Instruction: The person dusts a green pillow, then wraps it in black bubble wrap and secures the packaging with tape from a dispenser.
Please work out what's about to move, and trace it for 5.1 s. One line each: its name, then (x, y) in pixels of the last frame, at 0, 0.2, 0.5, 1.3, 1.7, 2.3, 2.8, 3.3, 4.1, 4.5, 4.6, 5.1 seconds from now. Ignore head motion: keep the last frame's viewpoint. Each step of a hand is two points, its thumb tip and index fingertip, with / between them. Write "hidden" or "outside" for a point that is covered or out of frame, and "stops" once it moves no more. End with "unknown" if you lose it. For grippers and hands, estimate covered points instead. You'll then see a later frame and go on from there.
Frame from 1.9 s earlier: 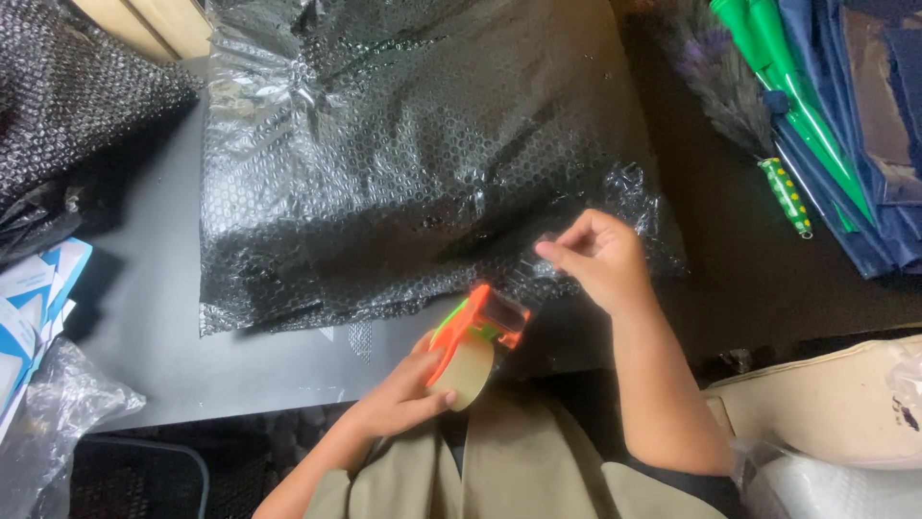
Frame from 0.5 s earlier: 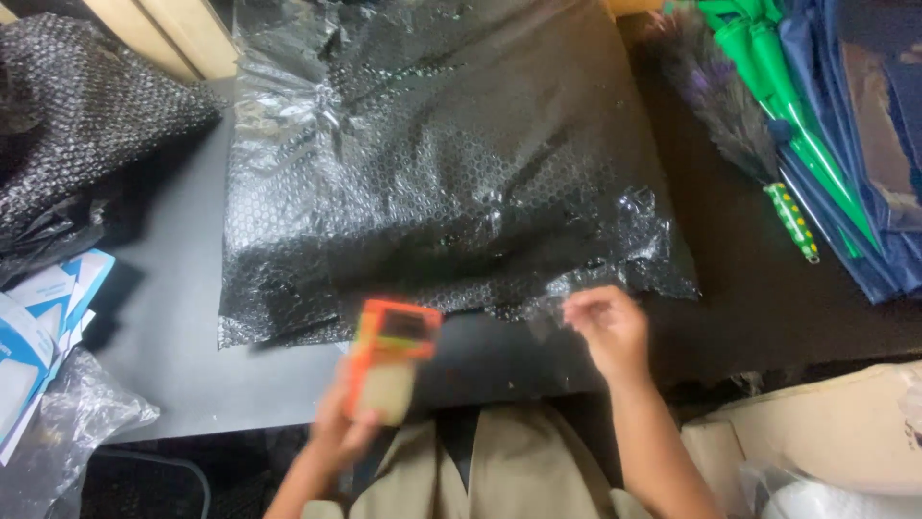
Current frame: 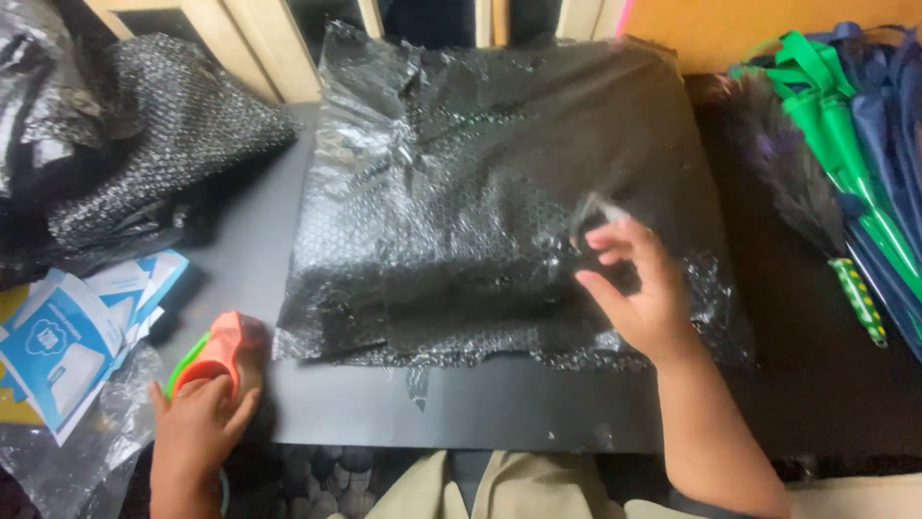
black bubble-wrapped pillow: (504, 206) (504, 206) (518, 201) (523, 193) (516, 194) (502, 187) (502, 191) (507, 193) (512, 195) (516, 189) (523, 188) (512, 209)
clear tape strip: (594, 216) (524, 144) (454, 96) (425, 106) (404, 111) (378, 115) (379, 139) (373, 150) (385, 143) (395, 145) stops
left hand: (254, 395)/(224, 413) (238, 303)/(227, 296) (368, 179)/(372, 143) (404, 139)/(393, 154) (391, 161)/(382, 152) (389, 160)/(375, 180) (389, 167)/(383, 178) (387, 172)/(366, 154) (379, 180)/(386, 146) (380, 175)/(388, 149) (377, 171)/(386, 148) (439, 146)/(413, 113)
right hand: (581, 273)/(610, 224) (512, 206)/(547, 134) (459, 164)/(463, 81) (445, 159)/(433, 92) (427, 146)/(420, 102) (409, 110)/(389, 123) (395, 145)/(374, 129) (387, 151)/(381, 149) (390, 191)/(392, 145) (400, 218)/(415, 155) (436, 248)/(439, 179) (688, 385)/(686, 343)

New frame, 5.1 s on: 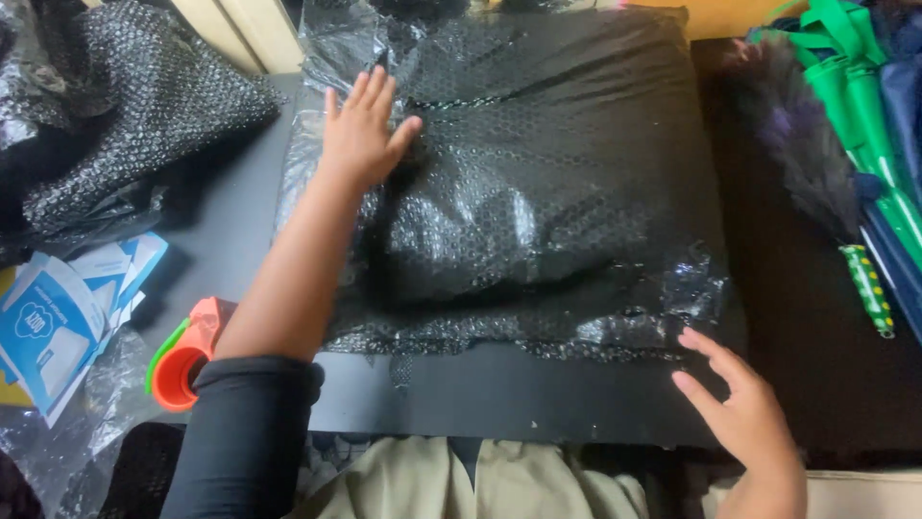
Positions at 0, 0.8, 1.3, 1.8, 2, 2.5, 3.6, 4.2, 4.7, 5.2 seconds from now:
orange tape dispenser: (187, 358) (210, 354) (237, 373) (552, 374) (551, 372) (558, 364) (550, 374) (558, 388) (558, 394) (553, 394)
clear tape strip: hidden hidden hidden hidden hidden hidden hidden hidden (661, 416) (640, 372)
left hand: (420, 122)/(394, 85) (259, 392)/(164, 348) (250, 415)/(196, 355) (551, 416)/(533, 331) (548, 416)/(533, 334) (545, 421)/(527, 410) (545, 433)/(526, 417) (546, 449)/(522, 421) (540, 454)/(521, 426) (529, 437)/(516, 423)
right hand: (678, 378)/(679, 334) (716, 382)/(719, 354) (722, 400)/(725, 375) (597, 375)/(622, 333) (584, 364)/(611, 330) (603, 345)/(613, 339) (606, 385)/(612, 388) (607, 403)/(634, 423) (669, 390)/(694, 405) (651, 338)/(666, 352)

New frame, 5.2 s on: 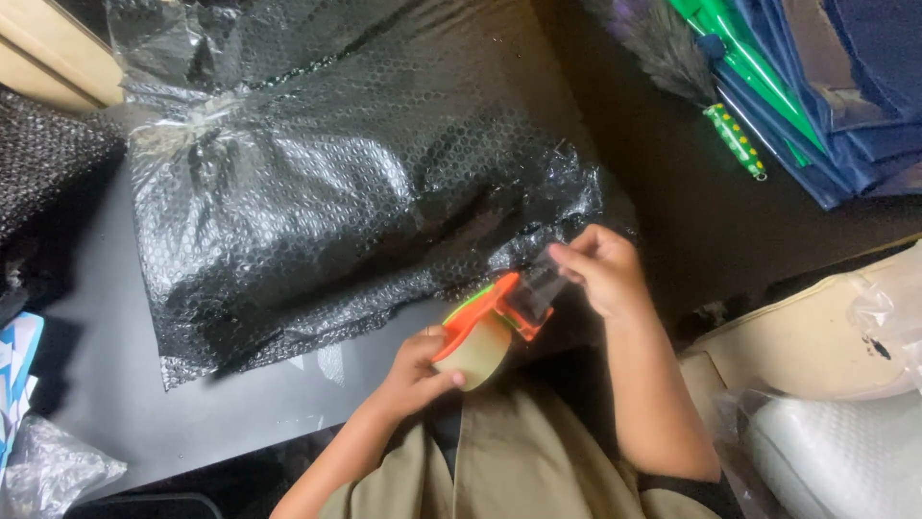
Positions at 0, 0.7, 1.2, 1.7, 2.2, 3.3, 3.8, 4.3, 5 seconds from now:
clear tape strip: (542, 280) (526, 287) (671, 334) (678, 331) (674, 319) stops
clear tape strip: hidden hidden hidden hidden hidden hidden (559, 291) (549, 284) (543, 301)
left hand: (467, 377)/(456, 370) (460, 370)/(452, 371) (455, 372)/(447, 374) (455, 371)/(453, 370) (457, 379)/(456, 365) (492, 410)/(446, 388) (461, 391)/(437, 384) stops
right hand: (552, 247)/(570, 256) (533, 280)/(552, 290) (659, 312)/(665, 303) (661, 313)/(704, 282) (538, 316)/(555, 295) (539, 343)/(571, 355) (575, 284)/(598, 285) (558, 270)/(584, 272) (532, 288)/(560, 302)

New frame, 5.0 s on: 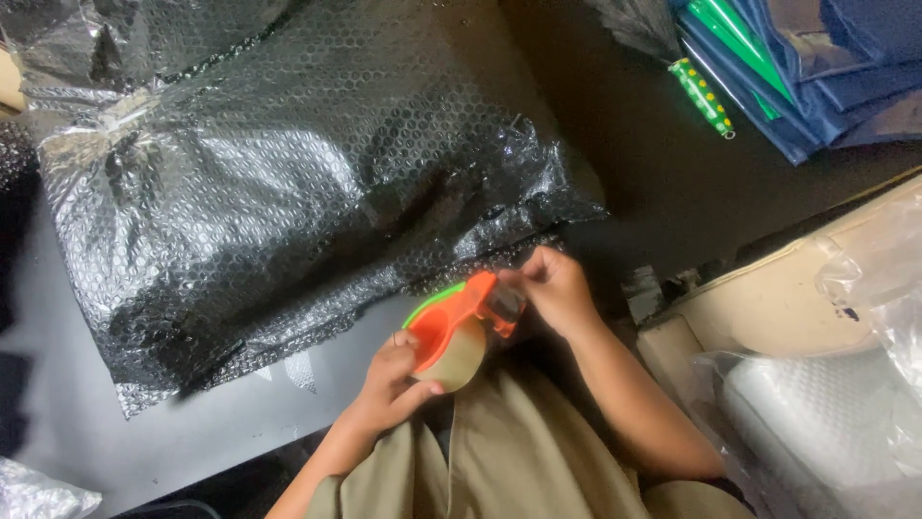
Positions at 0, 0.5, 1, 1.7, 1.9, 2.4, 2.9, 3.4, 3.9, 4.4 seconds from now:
orange tape dispenser: (457, 329) (451, 339) (449, 338) (451, 338) (450, 335) (435, 335) (439, 322) (437, 326) (439, 337) (439, 340)
clear tape strip: (509, 288) (515, 292) (501, 288) (595, 318) (599, 317) (590, 309) stops
clear tape strip: hidden hidden hidden hidden hidden hidden hidden hidden (509, 274) (477, 285)
left hand: (436, 386)/(404, 382) (440, 398)/(426, 382) (438, 396)/(404, 390) (438, 395)/(402, 387) (438, 398)/(399, 388) (437, 403)/(419, 386) (450, 386)/(420, 383) (442, 398)/(414, 389) (430, 404)/(416, 391) (418, 389)/(418, 386)
right hand: (499, 273)/(529, 284) (505, 255)/(536, 261) (507, 270)/(528, 272) (596, 308)/(607, 303) (591, 301)/(619, 267) (475, 313)/(486, 288) (470, 352)/(481, 355) (481, 345)/(503, 348) (527, 248)/(547, 254) (471, 265)/(494, 264)

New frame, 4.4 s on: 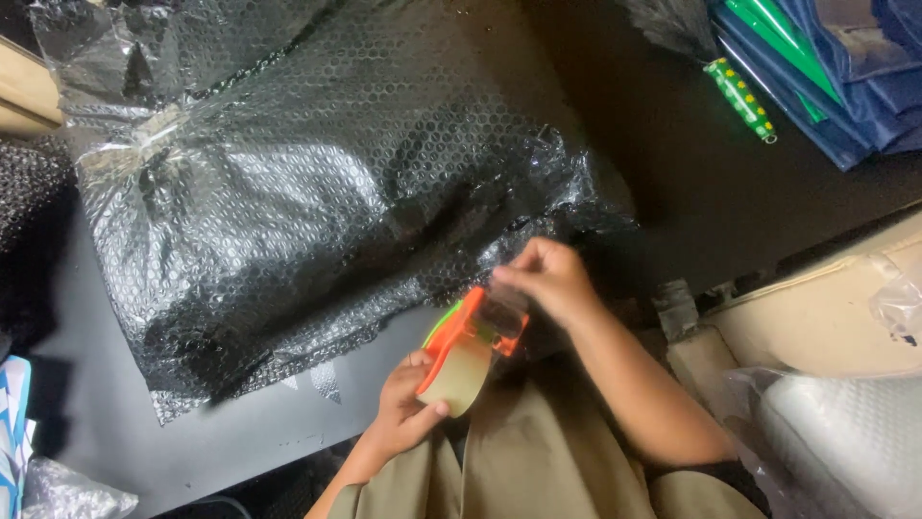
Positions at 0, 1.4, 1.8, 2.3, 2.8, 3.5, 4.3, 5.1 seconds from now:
orange tape dispenser: (465, 350) (462, 347) (458, 350) (463, 331) (465, 351) (467, 364) (451, 353) (450, 348)
clear tape strip: (504, 296) hidden hidden (571, 344) stops
clear tape strip: hidden hidden hidden hidden (509, 340) (516, 310) (541, 368) hidden
left hand: (444, 401)/(444, 397) (449, 408)/(448, 389) (458, 416)/(448, 405) (472, 397)/(470, 371) (471, 414)/(460, 404) (462, 419)/(429, 409) (438, 404)/(423, 409) (446, 410)/(443, 373)
right hand: (497, 273)/(521, 272) (548, 326)/(562, 294) (490, 330)/(501, 324) (478, 398)/(488, 399) (519, 357)/(531, 355) (514, 283)/(534, 276) (537, 350)/(547, 339) (493, 334)/(507, 303)

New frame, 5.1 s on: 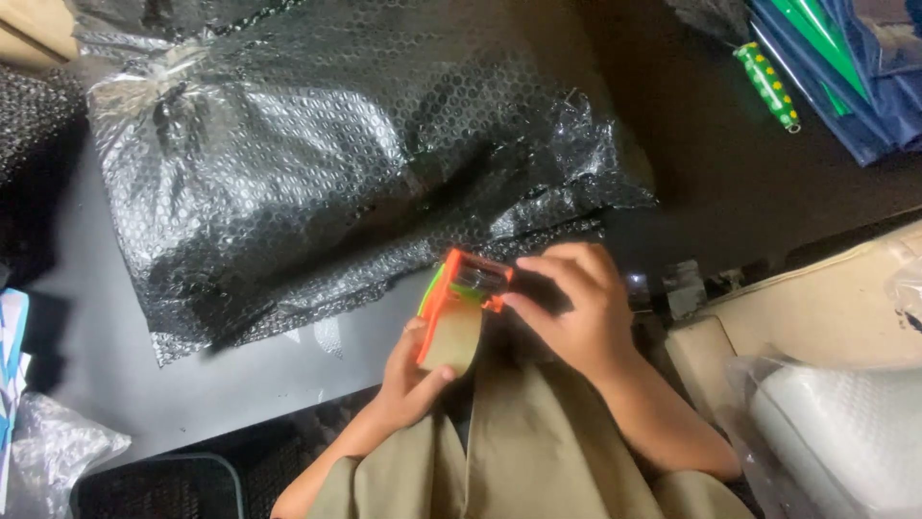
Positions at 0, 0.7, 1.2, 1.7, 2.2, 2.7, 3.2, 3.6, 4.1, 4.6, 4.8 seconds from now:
orange tape dispenser: (458, 310) (469, 299) (468, 307) (465, 316) (461, 316) (465, 309) (409, 330) (371, 314) (429, 315) (442, 312) (444, 294)
clear tape strip: hidden hidden hidden (517, 265) (502, 243) (499, 264) (499, 316) (482, 341) (485, 342) hidden hidden
left hand: (450, 370)/(448, 334) (472, 359)/(461, 335) (486, 378)/(485, 343) (465, 375)/(462, 358) (457, 369)/(467, 347) (464, 365)/(464, 350) (403, 387)/(389, 358) (386, 372)/(366, 341) (460, 356)/(402, 316) (472, 364)/(452, 318) (466, 352)/(453, 322)
right hand: (506, 293)/(522, 263) (476, 342)/(487, 340) (497, 344)/(523, 346) (522, 246)/(547, 237) (502, 219)/(526, 217) (487, 248)/(509, 249) (499, 291)/(521, 281) (485, 344)/(485, 328) (468, 290)/(472, 247) (468, 304)/(471, 307) (476, 336)/(484, 338)

